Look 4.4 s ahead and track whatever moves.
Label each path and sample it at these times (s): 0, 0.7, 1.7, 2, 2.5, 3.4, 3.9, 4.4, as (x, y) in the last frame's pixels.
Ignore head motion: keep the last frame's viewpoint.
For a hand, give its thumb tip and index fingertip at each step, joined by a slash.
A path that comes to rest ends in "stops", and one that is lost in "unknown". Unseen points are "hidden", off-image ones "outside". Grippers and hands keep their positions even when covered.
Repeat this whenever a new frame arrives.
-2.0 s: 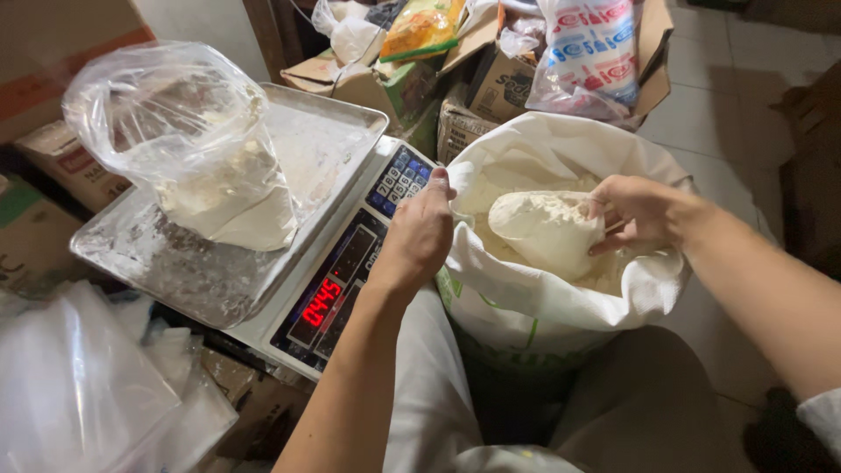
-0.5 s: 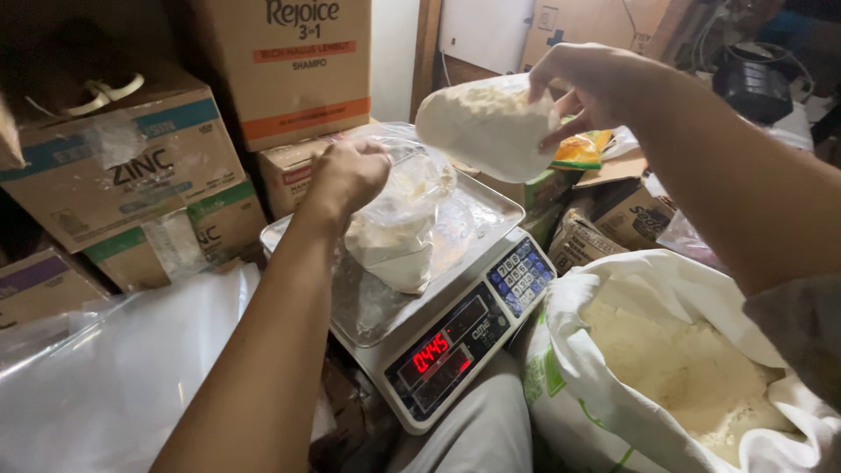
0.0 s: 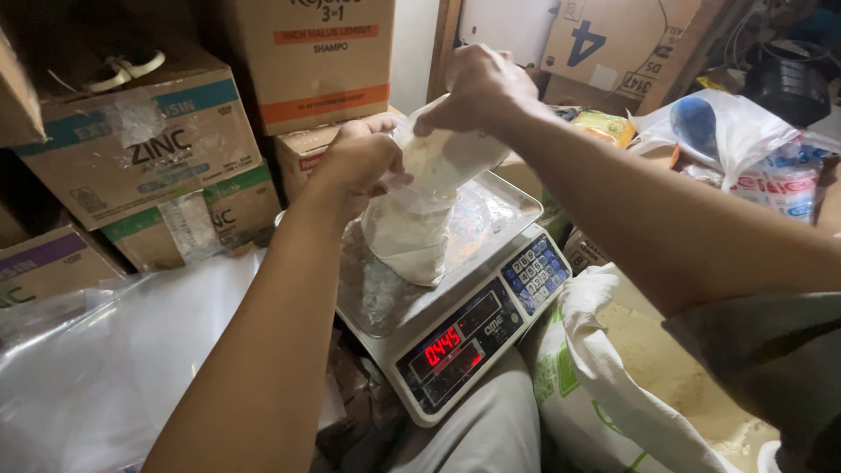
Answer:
translucent white plastic scoop: (449, 151) (426, 146) (428, 147) (428, 147) (425, 151) (445, 92) (478, 61) (559, 40)
clear plastic bag of flour: (410, 213) (406, 206) (413, 205) (418, 198) (411, 204) (413, 195) (415, 197) (430, 194)
left hand: (397, 160)/(414, 138) (411, 121)/(396, 138) (404, 114)/(404, 120) (389, 118)/(396, 130) (387, 116)/(401, 119) (388, 94)/(391, 101) (381, 101)/(398, 92) (423, 116)/(410, 99)
right hand: (425, 129)/(457, 96) (434, 123)/(430, 88) (491, 141)/(484, 130) (475, 118)/(477, 96) (395, 139)/(439, 124) (421, 71)/(453, 13) outside outside

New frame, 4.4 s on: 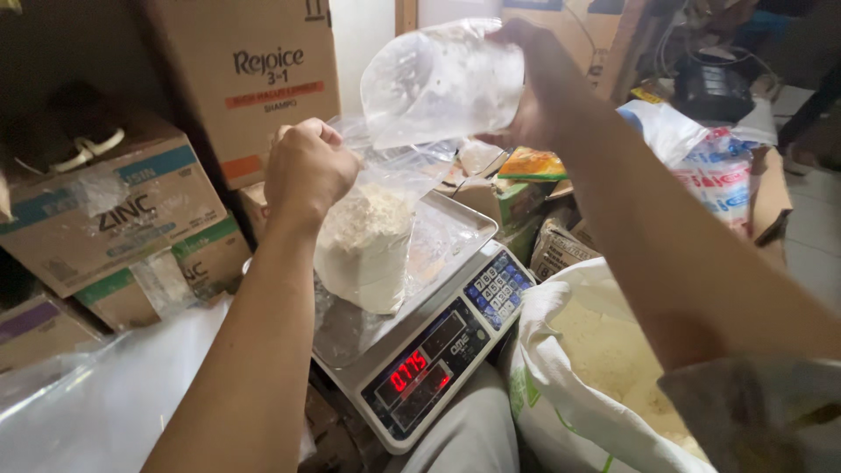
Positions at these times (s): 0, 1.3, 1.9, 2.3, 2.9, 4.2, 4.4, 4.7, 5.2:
translucent white plastic scoop: (443, 84) (660, 291) (641, 309) (605, 311) (593, 321) (593, 354) (595, 351) (606, 349) (620, 334)
left hand: (347, 159)/(335, 146) (605, 268)/(608, 279) (619, 372)/(603, 376) (623, 385)/(610, 382) (616, 347)/(621, 339) (560, 323)/(569, 309) (549, 317)/(559, 303) (548, 318)/(557, 303) (566, 325)/(575, 309)
right hand: (489, 31)/(469, 39) (736, 275)/(698, 290) (638, 346)/(663, 288) (626, 350)/(605, 293) (601, 359)/(597, 318) (615, 355)/(596, 345) (625, 342)/(605, 337) (646, 337)/(624, 337) (661, 321)/(636, 325)

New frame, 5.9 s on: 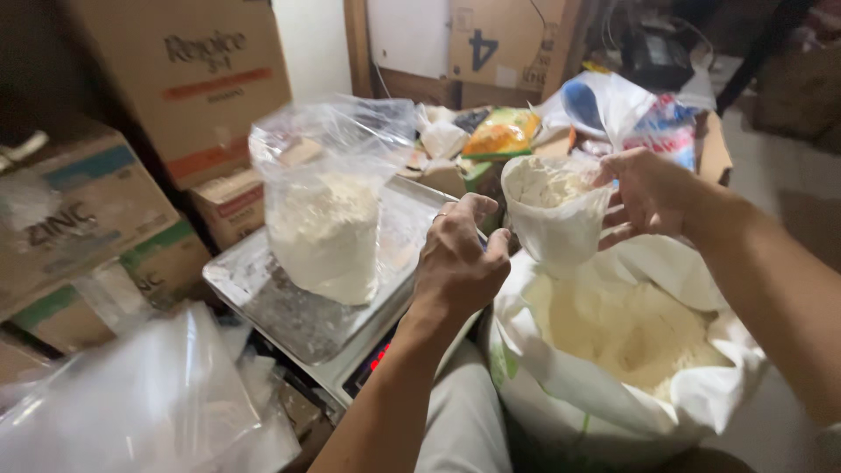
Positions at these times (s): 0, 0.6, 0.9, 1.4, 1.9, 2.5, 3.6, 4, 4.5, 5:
translucent white plastic scoop: (555, 210) (439, 72) (370, 58) (319, 113) (354, 107) (387, 129) (461, 152) (563, 246) (581, 311) (587, 338)
clear plastic bag of flour: (326, 208) (327, 213) (319, 217) (310, 220) (312, 215) (309, 214) (300, 204) stops
left hand: (501, 231)/(489, 206) (280, 120)/(268, 117) (282, 160)/(289, 151) (264, 140)/(271, 116) (263, 134)/(255, 99) (215, 129)/(225, 132) (364, 156)/(369, 150) (531, 239)/(534, 232) (574, 307)/(571, 294) (575, 311)/(577, 297)
right hand: (598, 176)/(579, 193) (485, 34)/(487, 47) (400, 10)/(396, 13) (318, 101)/(300, 46) (349, 76)/(349, 39) (405, 92)/(422, 101) (511, 124)/(519, 133) (613, 226)/(626, 228) (600, 322)/(614, 321) (641, 397)/(637, 384)

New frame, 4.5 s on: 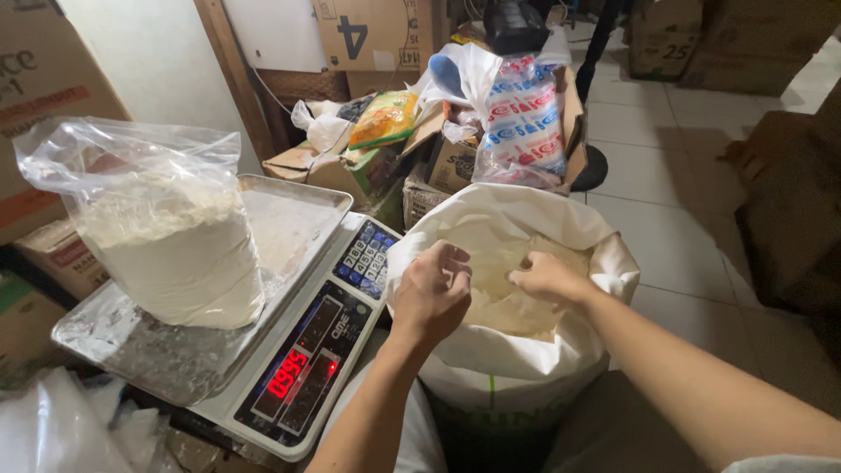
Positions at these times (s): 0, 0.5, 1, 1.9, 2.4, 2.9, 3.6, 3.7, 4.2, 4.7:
translucent white plastic scoop: (493, 269) (501, 294) (492, 294) (483, 279) (471, 281) stops
small blue scoop: (445, 74) (445, 74) (445, 74) (445, 74) (445, 74) (445, 74) (435, 58) (437, 58) (403, 65) (346, 146)
left hand: (464, 270)/(462, 258) (464, 274)/(466, 260) (455, 273)/(461, 259) (441, 253)/(446, 238) (425, 210)/(428, 199) (375, 159)/(379, 153) (342, 183)/(353, 174) (343, 188)/(352, 179) (356, 193)/(360, 188) (330, 166)/(357, 177)
right hand: (509, 276)/(524, 272) (552, 336)/(549, 325) (516, 345)/(513, 335) (511, 276)/(514, 284) (478, 198)/(464, 186) (439, 106)/(440, 65) (434, 93)/(431, 70) (431, 94)/(432, 74) (404, 72)/(409, 60) (373, 178)/(362, 161)

